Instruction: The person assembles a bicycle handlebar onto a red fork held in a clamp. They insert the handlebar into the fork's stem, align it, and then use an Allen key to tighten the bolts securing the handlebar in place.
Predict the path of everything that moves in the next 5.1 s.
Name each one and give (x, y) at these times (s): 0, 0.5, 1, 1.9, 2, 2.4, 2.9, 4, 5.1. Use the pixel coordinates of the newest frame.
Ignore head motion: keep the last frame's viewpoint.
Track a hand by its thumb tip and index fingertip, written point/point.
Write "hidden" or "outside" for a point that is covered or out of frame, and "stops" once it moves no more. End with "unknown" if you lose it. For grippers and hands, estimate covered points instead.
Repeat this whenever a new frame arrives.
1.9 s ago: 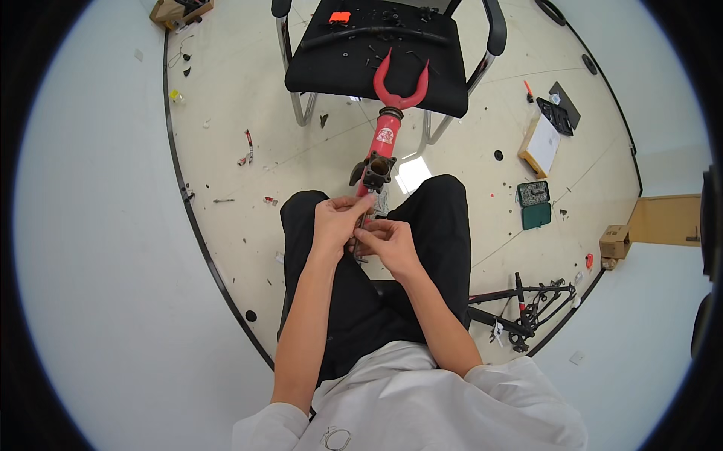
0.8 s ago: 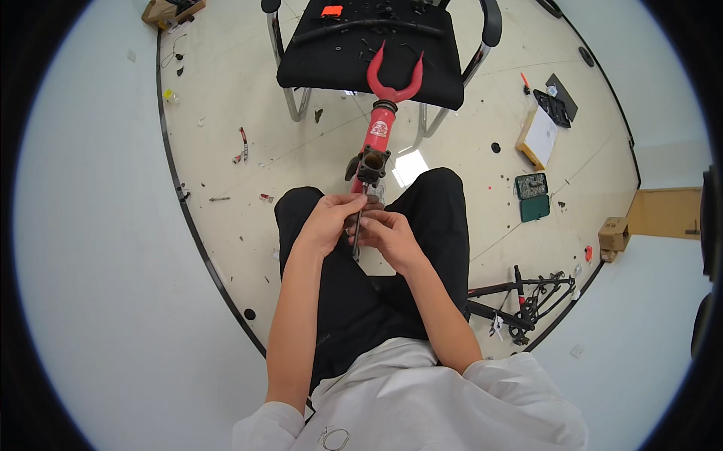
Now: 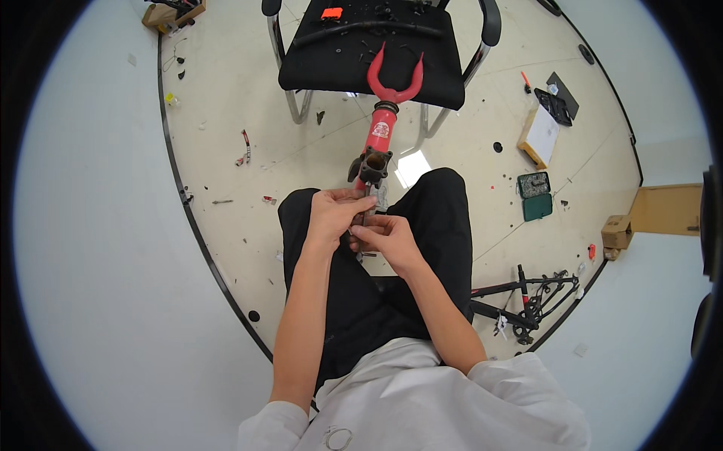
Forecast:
right hand: (358, 226)/(354, 226) (356, 219)/(347, 225) (361, 217)/(350, 222) (362, 218)/(349, 219) (360, 222)/(350, 221) (361, 222)/(350, 224) (368, 218)/(351, 223) (361, 217)/(362, 217) (366, 211)/(353, 218)

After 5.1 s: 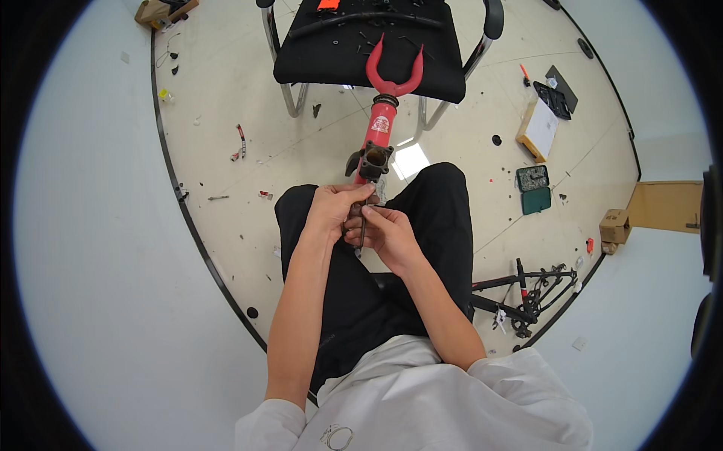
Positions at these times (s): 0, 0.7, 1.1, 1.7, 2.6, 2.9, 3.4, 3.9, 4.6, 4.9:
metal Allen key: (363, 227) (362, 222) (359, 226) (353, 230) (367, 228) (375, 226) (372, 207) (366, 216) (356, 217) (359, 224)
left hand: (369, 186)/(370, 193) (372, 188)/(366, 191) (372, 187)/(364, 191) (370, 188)/(359, 192) (386, 187)/(373, 182) (388, 183)/(375, 176) (353, 189)/(351, 190) (364, 194)/(370, 196) stops
right hand: (366, 207)/(353, 214) (353, 244)/(364, 230) (364, 241)/(355, 228) (354, 240)/(346, 240) (360, 232)/(373, 246) (364, 224)/(364, 241) (375, 220)/(363, 233) (368, 229)/(354, 243) (358, 244)/(346, 240) (362, 242)/(351, 246)

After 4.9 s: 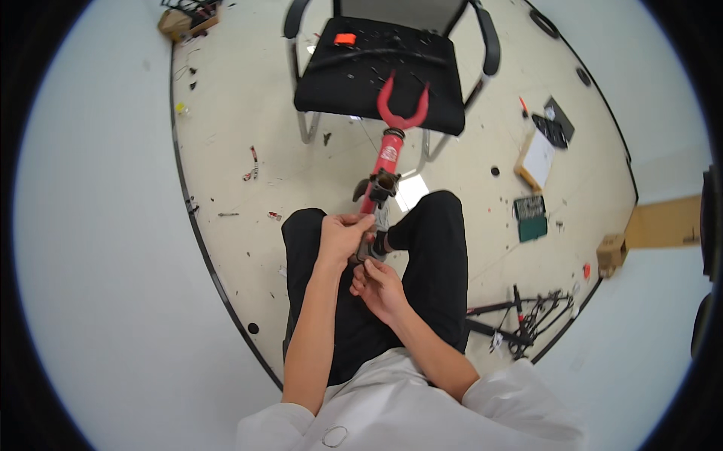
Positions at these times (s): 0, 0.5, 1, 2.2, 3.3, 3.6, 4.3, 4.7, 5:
metal Allen key: (366, 242) (371, 246) (365, 234) (366, 212) (396, 223) (388, 220) (346, 212) (323, 207) (343, 215)
left hand: (372, 216)/(371, 219) (375, 221)/(374, 222) (348, 240)/(350, 237) (364, 195)/(361, 191) (400, 241)/(403, 231) (388, 242)/(393, 229) (400, 180)/(375, 174) (387, 182)/(374, 179) (386, 187)/(379, 180)
right hand: (368, 259)/(358, 262) (368, 265)/(360, 268) (383, 220)/(378, 226) (375, 208)/(366, 205) (411, 237)/(405, 228) (399, 236)/(401, 224) (340, 225)/(341, 217) (315, 196)/(301, 203) (342, 183)/(328, 187)

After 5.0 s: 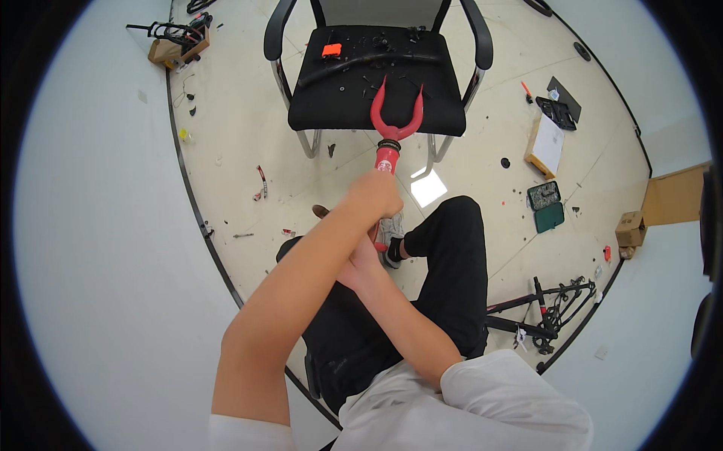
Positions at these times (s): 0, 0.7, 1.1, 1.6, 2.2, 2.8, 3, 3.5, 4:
metal Allen key: (350, 232) (403, 249) (388, 264) (403, 238) (405, 232) (401, 226) (394, 226) (391, 227) (404, 241)
left hand: (389, 201)/(382, 195) (389, 202)/(377, 201) (361, 229)/(365, 236) (378, 227)/(379, 224) (379, 222)/(381, 221) (379, 220)/(382, 219) (378, 220)/(384, 218) (370, 208)/(371, 213) (397, 199)/(377, 186)
right hand: (341, 206)/(327, 211) (417, 264)/(428, 273) (407, 285)/(414, 283) (420, 250)/(429, 245) (423, 241)/(436, 235) (421, 229)/(434, 222) (410, 229)/(419, 219) (408, 230)/(420, 219) (409, 249)/(421, 244)

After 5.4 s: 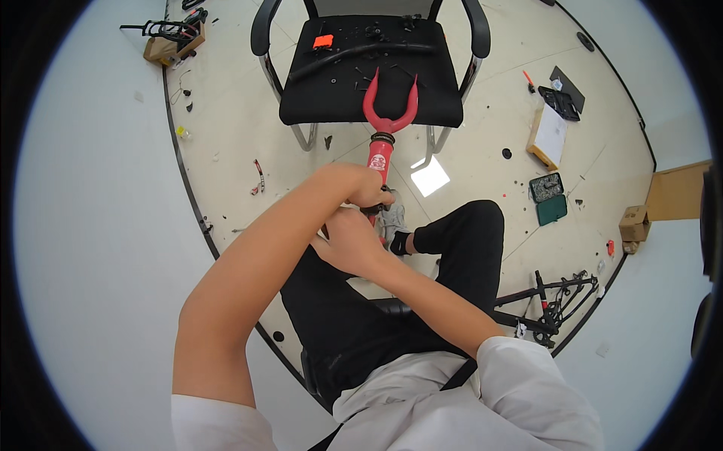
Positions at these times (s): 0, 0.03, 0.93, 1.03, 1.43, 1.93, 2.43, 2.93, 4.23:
metal Allen key: (323, 231) (323, 232) (394, 229) (393, 229) (378, 228) (372, 233) (368, 228) (368, 245) (362, 252)
red bicycle frame with fork and black stem: (378, 157) (378, 157) (378, 158) (379, 157) (379, 158) (376, 158) (376, 157) (379, 168) (388, 180)
left hand: (388, 204)/(359, 199) (388, 204)/(359, 199) (382, 199)/(365, 199) (382, 198)/(366, 197) (390, 199)/(365, 197) (386, 204)/(366, 204) (378, 202)/(369, 196) (377, 207)/(362, 198) (387, 223)/(367, 213)
right hand: (310, 225)/(319, 220) (307, 224)/(316, 218) (422, 230)/(410, 230) (419, 227)/(410, 227) (389, 240)/(402, 239) (366, 235)/(373, 238) (359, 235)/(365, 237) (368, 250)/(380, 254) (363, 260)/(374, 260)

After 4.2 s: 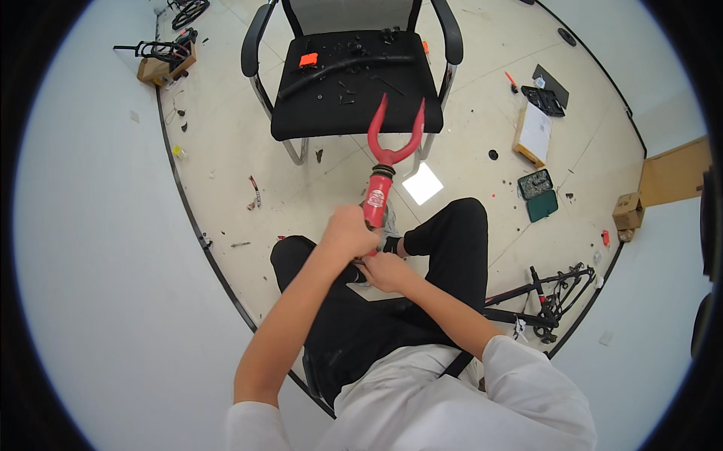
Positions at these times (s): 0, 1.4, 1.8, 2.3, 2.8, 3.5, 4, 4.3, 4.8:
metal Allen key: (358, 260) (423, 128) (422, 138) (400, 118) (384, 231) (373, 239) (375, 232) (375, 234) (379, 227)
red bicycle frame with fork and black stem: (377, 193) (368, 194) (372, 194) (363, 174) stops
left hand: (379, 232)/(360, 223) (368, 236)/(346, 231) (370, 234)/(352, 230) (372, 221)/(350, 209) (356, 231)/(351, 221) (364, 231)/(366, 233) (359, 228)/(364, 228) (363, 228)/(366, 229) (377, 198)/(359, 191)
right hand: (360, 268)/(370, 267) (394, 134)/(397, 139) (399, 138)/(399, 142) (378, 122)/(380, 129) (390, 236)/(394, 245) (376, 238)/(398, 254) (385, 235)/(400, 235) (385, 237)/(400, 237) (381, 234)/(393, 229)

